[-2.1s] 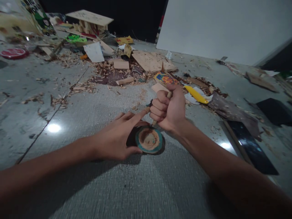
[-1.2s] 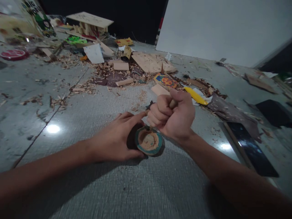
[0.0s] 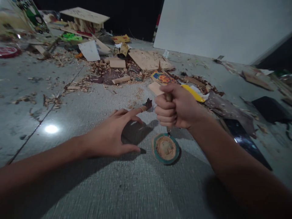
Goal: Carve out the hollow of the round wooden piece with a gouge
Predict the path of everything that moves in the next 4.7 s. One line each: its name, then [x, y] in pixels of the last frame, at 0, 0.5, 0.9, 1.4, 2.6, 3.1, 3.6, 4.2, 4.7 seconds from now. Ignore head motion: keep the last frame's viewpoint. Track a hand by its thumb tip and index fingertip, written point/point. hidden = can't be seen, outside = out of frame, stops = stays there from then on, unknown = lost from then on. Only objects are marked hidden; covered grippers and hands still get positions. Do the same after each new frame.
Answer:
round wooden piece with teal rim: [166, 148] [153, 143] [146, 141] [147, 141] [147, 142] [147, 143] [147, 142] [145, 142] [144, 142]
wooden-handled gouge: [168, 113] [166, 113] [159, 117] [155, 113] [160, 118] [151, 113] [156, 110] [158, 121] [151, 113]
left hand: [141, 150]/[147, 109] [144, 155]/[145, 104] [149, 162]/[151, 114] [148, 162]/[147, 124] [145, 160]/[151, 117] [145, 161]/[149, 124] [147, 162]/[147, 111] [146, 166]/[147, 127] [147, 165]/[144, 107]
right hand: [156, 87]/[176, 103] [165, 81]/[178, 107] [164, 87]/[174, 114] [156, 80]/[166, 108] [166, 93]/[176, 117] [148, 82]/[160, 107] [160, 88]/[167, 99] [163, 86]/[172, 122] [153, 86]/[160, 101]

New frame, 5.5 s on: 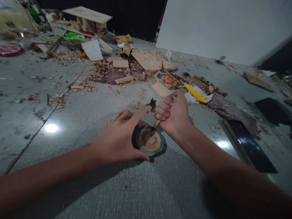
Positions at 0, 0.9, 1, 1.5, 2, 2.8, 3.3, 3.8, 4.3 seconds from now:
round wooden piece with teal rim: [150, 141] [143, 123] [140, 121] [142, 92] [170, 97] [146, 119] [142, 131] [143, 134] [145, 138]
wooden-handled gouge: [164, 114] [191, 95] [193, 94] hidden hidden hidden [179, 107] [172, 112] [166, 119]
left hand: [153, 163]/[151, 108] [127, 131]/[151, 115] [134, 133]/[147, 103] [146, 108]/[134, 63] [135, 95]/[128, 48] [149, 133]/[152, 98] [139, 149]/[147, 115] [142, 158]/[145, 122] [139, 151]/[144, 125]
right hand: [171, 91]/[175, 106] [208, 68]/[213, 87] [209, 67]/[213, 87] [148, 86]/[145, 86] [156, 110]/[163, 89] [153, 98]/[157, 121] [198, 70]/[197, 110] [191, 80]/[190, 113] [182, 84]/[186, 118]

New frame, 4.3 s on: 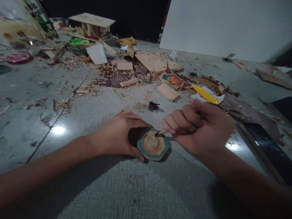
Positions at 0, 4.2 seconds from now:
wooden-handled gouge: [178, 126] [179, 168]
left hand: [148, 160]/[152, 130] [153, 167]/[149, 135]
right hand: [199, 87]/[202, 125] [173, 172]/[159, 173]

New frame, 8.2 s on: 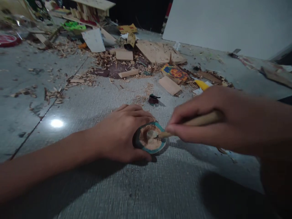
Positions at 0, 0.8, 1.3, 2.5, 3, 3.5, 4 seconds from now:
round wooden piece with teal rim: [151, 137] [171, 143] [150, 133] stops
wooden-handled gouge: [189, 125] [176, 124] [186, 119] [179, 117] [181, 114] [181, 126] [172, 131]
left hand: [151, 162]/[155, 127] [148, 152]/[151, 125] [150, 149]/[150, 123] [154, 154]/[150, 125] [151, 153]/[153, 121] [153, 153]/[150, 126] [153, 152]/[153, 123]
right hand: [167, 129]/[183, 141] [165, 134]/[168, 139] [166, 95]/[158, 115] [189, 76]/[196, 106] [195, 75]/[203, 100] [190, 90]/[203, 126] [168, 96]/[202, 130]

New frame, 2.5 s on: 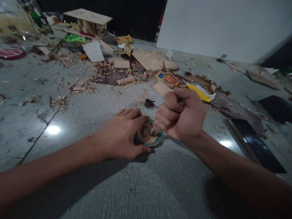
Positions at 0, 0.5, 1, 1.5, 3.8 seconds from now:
wooden-handled gouge: [169, 117] [172, 115] [168, 123] [161, 127] hidden
right hand: [172, 86]/[182, 108] [180, 83]/[189, 103] [170, 97]/[186, 123] [155, 102]/[184, 126] [142, 94]/[158, 130]

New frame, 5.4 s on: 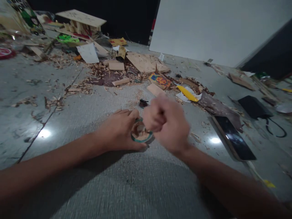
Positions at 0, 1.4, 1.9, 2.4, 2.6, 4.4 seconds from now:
wooden-handled gouge: hidden [161, 124] [155, 124] [152, 121] [154, 116] [151, 128]

